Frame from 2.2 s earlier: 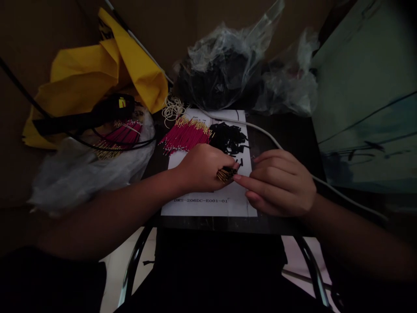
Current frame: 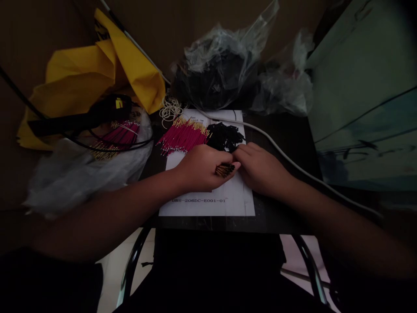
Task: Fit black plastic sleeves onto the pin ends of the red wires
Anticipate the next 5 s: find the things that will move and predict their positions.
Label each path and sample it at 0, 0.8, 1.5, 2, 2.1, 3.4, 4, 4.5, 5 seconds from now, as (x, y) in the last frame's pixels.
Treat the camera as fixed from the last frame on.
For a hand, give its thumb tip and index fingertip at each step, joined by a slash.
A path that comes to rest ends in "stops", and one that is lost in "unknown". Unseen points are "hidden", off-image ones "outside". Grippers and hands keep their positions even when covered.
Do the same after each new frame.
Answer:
bundle of red wires with gold pins: (223, 170) (222, 160) (224, 166) (227, 172) (226, 172) (227, 177) (225, 176) (225, 177) (223, 171)
black plastic sleeve: hidden (237, 159) (246, 159) (238, 173) (237, 173) hidden hidden hidden hidden
left hand: (238, 168)/(223, 173) (235, 160)/(229, 160) (238, 164)/(234, 160) (240, 171)/(223, 174) (240, 170)/(223, 174) (240, 177)/(222, 175) (235, 171)/(222, 176) (236, 172)/(224, 177) (239, 172)/(227, 179)
right hand: (236, 163)/(237, 165) (239, 160)/(239, 162) (249, 164)/(253, 168) (241, 178)/(245, 183) (241, 178)/(245, 183) (232, 180)/(238, 154) (243, 154)/(242, 141) (238, 161)/(236, 153) (237, 161)/(236, 155)

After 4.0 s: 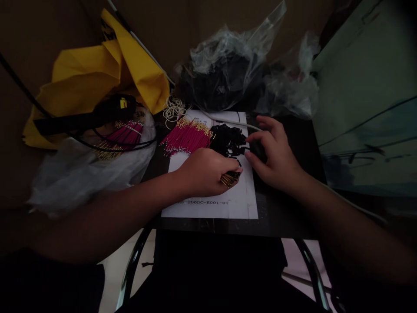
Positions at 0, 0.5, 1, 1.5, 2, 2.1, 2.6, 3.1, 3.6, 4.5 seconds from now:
black plastic sleeve: hidden hidden hidden hidden hidden hidden (242, 164) (255, 161) (242, 174) (239, 174)
left hand: (239, 173)/(225, 178) (240, 174)/(228, 179) (244, 174)/(231, 181) (243, 176)/(227, 182) (243, 177)/(229, 178) (245, 177)/(236, 171) (237, 174)/(242, 166) (243, 173)/(238, 168) (232, 173)/(234, 172) (233, 173)/(233, 171)
right hand: (247, 156)/(247, 142) (241, 163)/(239, 155) (241, 163)/(239, 156) (241, 162)/(238, 159) (240, 166)/(244, 165) (244, 163)/(248, 162) (247, 166)/(251, 165) (258, 167)/(259, 167) (246, 180)/(247, 179) (244, 181)/(245, 179)

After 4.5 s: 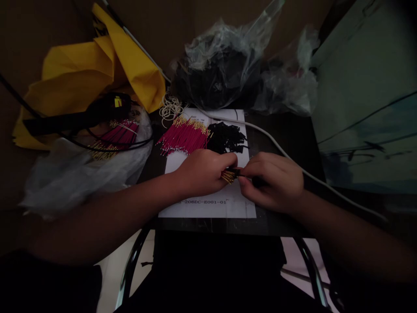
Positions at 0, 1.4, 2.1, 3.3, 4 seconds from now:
left hand: (231, 173)/(230, 170) (241, 181)/(235, 175) (244, 176)/(224, 180) (244, 175)/(222, 181) (230, 170)/(225, 167)
right hand: (241, 180)/(242, 179) (243, 172)/(244, 165) (247, 165)/(244, 151) (239, 157)/(236, 146) (236, 155)/(237, 150)

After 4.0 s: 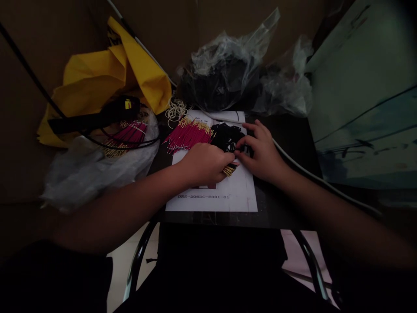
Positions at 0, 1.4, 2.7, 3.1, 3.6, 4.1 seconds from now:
bundle of red wires with gold pins: (229, 169) (229, 165) (230, 180) (230, 181) (230, 178) (231, 177)
black plastic sleeve: hidden (238, 155) (239, 179) stops
left hand: (232, 167)/(227, 164) (242, 163)/(235, 160) (241, 174)/(225, 177) (241, 175)/(225, 179) (242, 182)/(223, 182) (239, 180)/(223, 181)
right hand: (238, 153)/(239, 149) (242, 161)/(239, 159) (241, 186)/(245, 184) (241, 188)/(246, 186) (242, 187)/(245, 184) (241, 187)/(244, 182)

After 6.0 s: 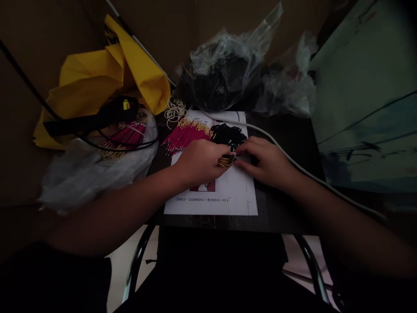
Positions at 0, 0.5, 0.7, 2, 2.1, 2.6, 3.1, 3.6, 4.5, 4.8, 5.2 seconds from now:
bundle of red wires with gold pins: (225, 162) (228, 167) (229, 166) (225, 170) (225, 172) (227, 176) (230, 177) (231, 176) (232, 181) stops
black plastic sleeve: hidden hidden hidden (243, 165) (242, 166) (246, 162) (244, 175) (241, 175) hidden hidden hidden
left hand: (232, 159)/(220, 162) (235, 164)/(225, 166) (236, 163)/(225, 164) (240, 169)/(238, 170) (239, 170)/(237, 169) (239, 169)/(235, 166) (232, 174)/(235, 170) (234, 173)/(233, 168) (236, 177)/(233, 165) (237, 176)/(235, 165) (231, 171)/(234, 164)
right hand: (239, 161)/(236, 153) (235, 159)/(235, 160) (236, 158)/(236, 161) (243, 168)/(244, 167) (242, 169)/(244, 167) (250, 165)/(250, 166) (243, 179)/(245, 176) (241, 180)/(243, 177) (238, 185)/(239, 168) (238, 183)/(239, 163) (241, 178)/(235, 157)

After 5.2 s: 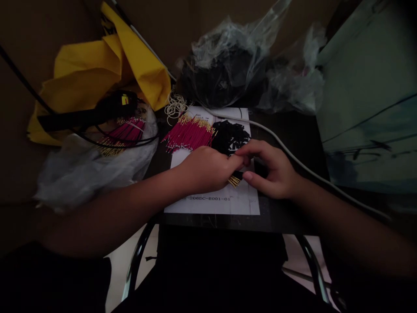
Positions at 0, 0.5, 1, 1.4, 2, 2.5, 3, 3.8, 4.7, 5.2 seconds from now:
bundle of red wires with gold pins: (235, 179) (236, 180) (236, 182) (232, 171) (230, 169) (232, 173) (231, 172) (231, 176) (228, 165) (227, 161)
black plastic sleeve: hidden hidden hidden (245, 155) (251, 158) (243, 175) (240, 174) hidden hidden hidden
left hand: (233, 169)/(236, 162) (235, 170)/(239, 162) (235, 172)/(237, 164) (236, 166)/(234, 162) (239, 165)/(234, 162) (241, 165)/(227, 166) (232, 169)/(226, 166) (234, 175)/(224, 168) (234, 163)/(226, 165) (236, 158)/(225, 163)
right hand: (243, 176)/(238, 155) (244, 178)/(237, 155) (243, 179)/(235, 154) (247, 160)/(245, 165) (255, 164)/(257, 168) (248, 180)/(249, 182) (245, 180)/(246, 182) (236, 180)/(248, 177) (235, 156)/(228, 142) (231, 158)/(227, 149)

